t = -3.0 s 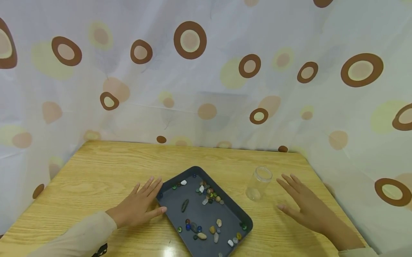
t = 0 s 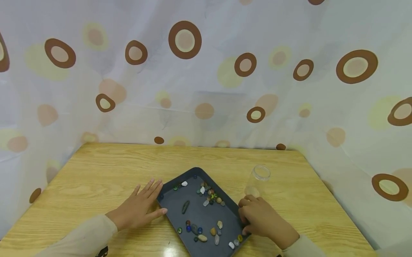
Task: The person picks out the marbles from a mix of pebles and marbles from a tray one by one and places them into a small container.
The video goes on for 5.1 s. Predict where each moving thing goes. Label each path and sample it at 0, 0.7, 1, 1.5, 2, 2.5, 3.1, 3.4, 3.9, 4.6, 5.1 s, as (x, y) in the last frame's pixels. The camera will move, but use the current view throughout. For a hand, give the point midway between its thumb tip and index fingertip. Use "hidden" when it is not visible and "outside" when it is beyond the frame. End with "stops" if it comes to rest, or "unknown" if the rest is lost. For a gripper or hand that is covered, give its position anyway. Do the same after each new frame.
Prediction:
green glass marble: hidden hidden hidden (241, 211) (252, 177) (264, 170) (263, 170) (263, 171) (253, 192) stops
right hand: (248, 226) (249, 225) (245, 222) (244, 212) (256, 177) (267, 169) (267, 170) (267, 170) (264, 170) (215, 241) (208, 255)

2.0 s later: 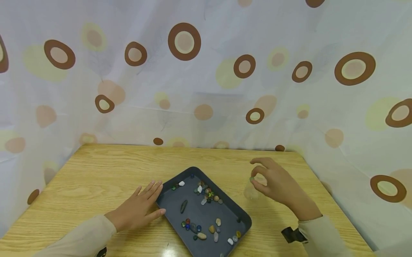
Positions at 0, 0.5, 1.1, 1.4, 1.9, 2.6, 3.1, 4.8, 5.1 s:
green glass marble: (251, 178) (263, 171) (262, 171) (263, 172) (251, 192) stops
amber glass marble: (221, 255) (221, 255) (221, 255) (221, 255) (221, 255) hidden hidden (229, 194) (251, 169)
right hand: (255, 178) (266, 170) (266, 171) (266, 171) (263, 171) (214, 242) (207, 256) (233, 193) (254, 169)

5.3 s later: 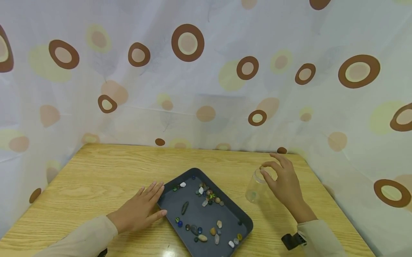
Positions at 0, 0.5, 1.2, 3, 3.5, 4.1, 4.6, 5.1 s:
amber glass marble: (261, 168) (262, 170) (261, 171) (254, 200) stops
light blue glass marble: (200, 230) (200, 230) (200, 230) (200, 230) (200, 230) (200, 230) (203, 224) (240, 178)
right hand: (264, 168) (264, 171) (264, 171) (211, 214) (204, 225) (202, 226) (206, 221) (241, 179)

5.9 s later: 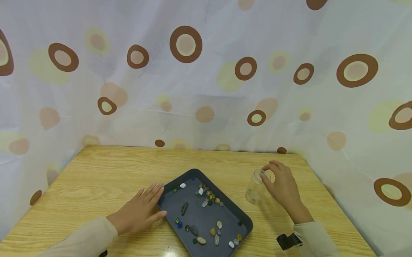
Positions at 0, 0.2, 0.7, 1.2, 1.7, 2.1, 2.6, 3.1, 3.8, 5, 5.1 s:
light blue glass marble: (262, 172) (253, 191) stops
dark red glass marble: (187, 228) (187, 228) (187, 228) (187, 228) (187, 228) (187, 228) (187, 229) (186, 227) (186, 226) (257, 170) (261, 170)
right hand: (263, 171) (264, 171) (263, 171) (249, 172) (207, 199) (191, 220) (189, 224) (190, 225) (190, 225) (258, 170) (262, 170)

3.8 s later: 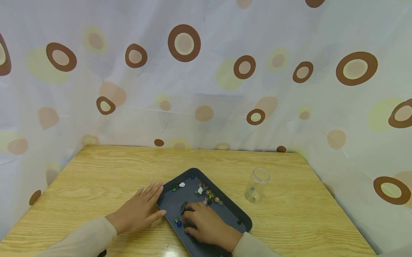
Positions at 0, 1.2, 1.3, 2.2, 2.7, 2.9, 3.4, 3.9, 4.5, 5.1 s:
dark red glass marble: (185, 226) (256, 169) (259, 169) (261, 171) (252, 195) stops
right hand: (189, 224) (257, 169) (261, 169) (263, 170) (262, 170) (261, 170) (261, 170) (242, 172) (194, 200) (184, 221)

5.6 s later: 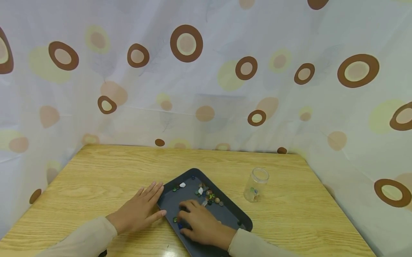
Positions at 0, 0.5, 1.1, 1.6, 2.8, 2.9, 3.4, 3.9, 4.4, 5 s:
dark blue glass marble: (180, 225) (181, 224) (192, 208) (232, 174) (260, 176) (255, 194) stops
right hand: (184, 223) (185, 224) (196, 207) (234, 175) (264, 172) (264, 171) (264, 172) (260, 169) (222, 172) (183, 198)

